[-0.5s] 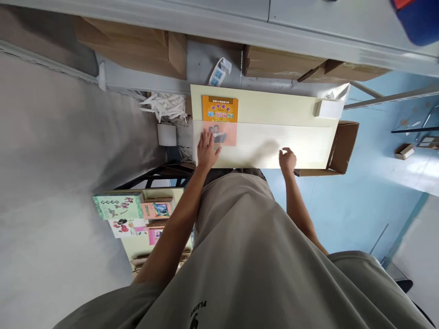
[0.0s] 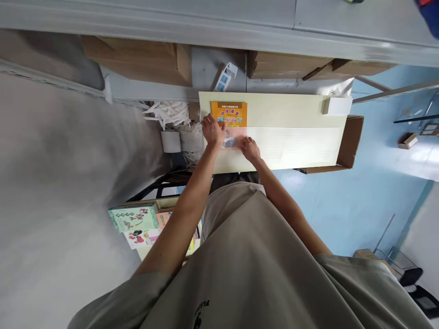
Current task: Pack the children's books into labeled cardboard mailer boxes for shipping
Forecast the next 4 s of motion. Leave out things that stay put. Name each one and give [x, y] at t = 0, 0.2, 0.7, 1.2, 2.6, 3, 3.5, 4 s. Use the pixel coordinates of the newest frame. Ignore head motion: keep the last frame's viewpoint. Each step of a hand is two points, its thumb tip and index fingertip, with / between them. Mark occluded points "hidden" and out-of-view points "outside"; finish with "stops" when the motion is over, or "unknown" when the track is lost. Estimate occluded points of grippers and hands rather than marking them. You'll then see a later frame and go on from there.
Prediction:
orange children's book: [229, 124] [229, 124] [256, 102] [307, 135] [292, 144] [291, 143] [293, 143] [297, 143]
translucent white wrapping sheet: [264, 148] [266, 149] [270, 148] [305, 142] [270, 146] [266, 145] [262, 144] [264, 142]
left hand: [225, 124]/[215, 116] [224, 120]/[216, 115] [247, 102]/[236, 102] [294, 125]/[280, 127] [283, 136]/[278, 136] [280, 141]/[276, 143] [282, 150]/[278, 143] [292, 147]/[285, 140]
right hand: [242, 147]/[239, 143] [242, 147]/[239, 142] [237, 149]/[240, 149] [300, 130]/[285, 136] [329, 146]/[325, 150] [290, 146]/[291, 150] [303, 145]/[300, 140] [300, 140]/[305, 143]

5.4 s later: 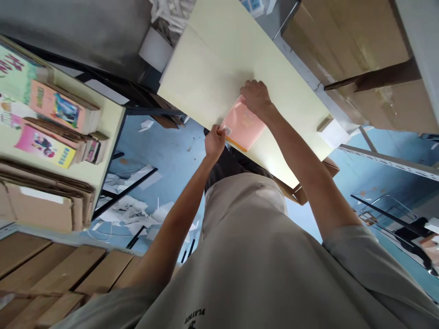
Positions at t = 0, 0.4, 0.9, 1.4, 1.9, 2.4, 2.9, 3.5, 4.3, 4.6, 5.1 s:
yellow and black utility knife: hidden hidden outside outside [261, 106] [242, 107] [235, 99] [233, 102] [217, 125] [210, 135] [263, 118]
left hand: [224, 129]/[222, 130] [221, 123]/[228, 113] [265, 63]/[276, 63] unknown
right hand: [238, 99]/[241, 98] [245, 121]/[241, 111] [287, 79]/[288, 59] outside [258, 111]/[260, 108] [237, 113]/[248, 103] [230, 107]/[243, 92] [228, 112]/[239, 98] [215, 138]/[221, 123] [211, 144]/[211, 137] [255, 133]/[267, 123]

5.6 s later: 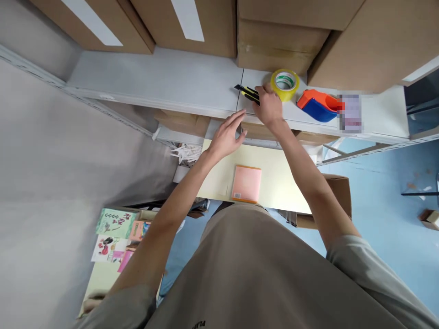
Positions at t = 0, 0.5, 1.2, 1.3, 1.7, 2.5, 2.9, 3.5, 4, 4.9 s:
orange children's book: [246, 184] [246, 182] [259, 184] [260, 184] [274, 175] [301, 168] [301, 169] [278, 175] [285, 171] [261, 170]
translucent white wrapping sheet: [246, 184] [247, 182] [260, 184] [262, 184] [277, 176] [303, 169] [305, 170] [282, 175] [289, 171] [262, 168]
left hand: [244, 132]/[250, 113] [235, 183]/[236, 178] [250, 190]/[247, 182] [251, 189]/[249, 183] [252, 170]/[246, 167] [283, 168]/[276, 167] [283, 171]/[273, 169] [278, 175]/[279, 175] [277, 176]/[264, 160] [263, 181]/[259, 169]
right hand: [248, 97]/[252, 93] [252, 153]/[253, 149] [263, 184]/[265, 183] [265, 186]/[266, 185] [284, 180]/[281, 178] [315, 175]/[305, 169] [314, 175]/[304, 168] [280, 174]/[275, 168] [303, 167]/[294, 171] [260, 173]/[254, 175]

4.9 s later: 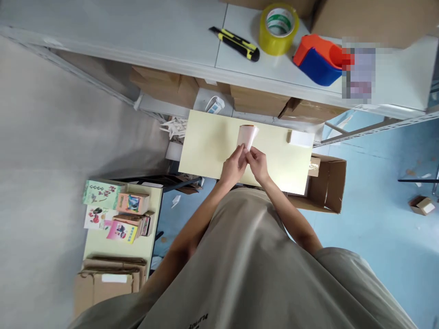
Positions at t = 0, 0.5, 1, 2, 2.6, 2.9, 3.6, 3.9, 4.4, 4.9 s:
orange children's book: [246, 144] [201, 139] stops
translucent white wrapping sheet: [246, 143] [202, 140] [204, 137] stops
flat cardboard mailers with white label: [106, 292] [106, 292] [106, 292] [106, 292] [103, 301] [105, 297] [111, 291] [93, 309] [112, 289] [106, 293]
left hand: [248, 158]/[245, 145] [196, 141]/[196, 139] [189, 135]/[193, 131] [131, 274]/[137, 264] [135, 292]/[129, 287] [140, 284]/[132, 281] [146, 287]/[130, 280] [115, 315]/[102, 307] [149, 280]/[133, 277] [144, 286]/[132, 280]
right hand: [242, 148]/[238, 150] [203, 155]/[202, 146] [199, 158]/[199, 149] [143, 251]/[150, 228] [144, 287]/[156, 265] [148, 288]/[158, 272] [157, 263]/[157, 260] [156, 263]/[157, 258] [158, 259]/[158, 260] [142, 272]/[144, 268]

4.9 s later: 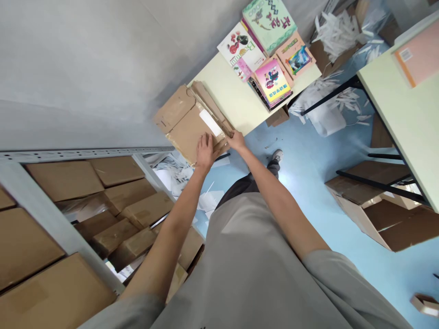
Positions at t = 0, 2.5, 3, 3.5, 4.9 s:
flat cardboard mailers with white label: [189, 124] [214, 110] stops
long brown cardboard box: hidden [281, 109] [279, 114] [338, 131] outside
left hand: [220, 149]/[212, 135] [280, 117]/[272, 119] [276, 121]/[274, 124] [328, 126]/[329, 136] outside
right hand: [224, 136]/[225, 135] [292, 129]/[289, 130] [293, 131]/[290, 131] [326, 140]/[319, 139] outside

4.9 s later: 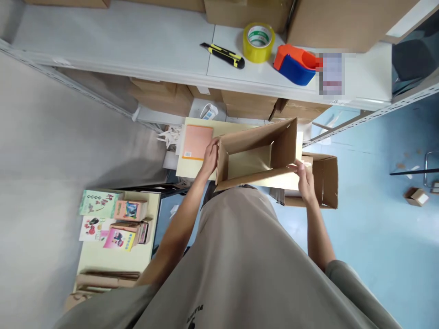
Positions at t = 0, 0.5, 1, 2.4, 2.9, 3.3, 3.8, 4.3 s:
left hand: [218, 139]/[222, 139] [214, 150]/[220, 148] [227, 149]/[225, 142] [228, 151]/[213, 127] [230, 151]/[232, 143] [230, 151]/[232, 144] [245, 123]/[248, 115] [266, 104]/[270, 96]

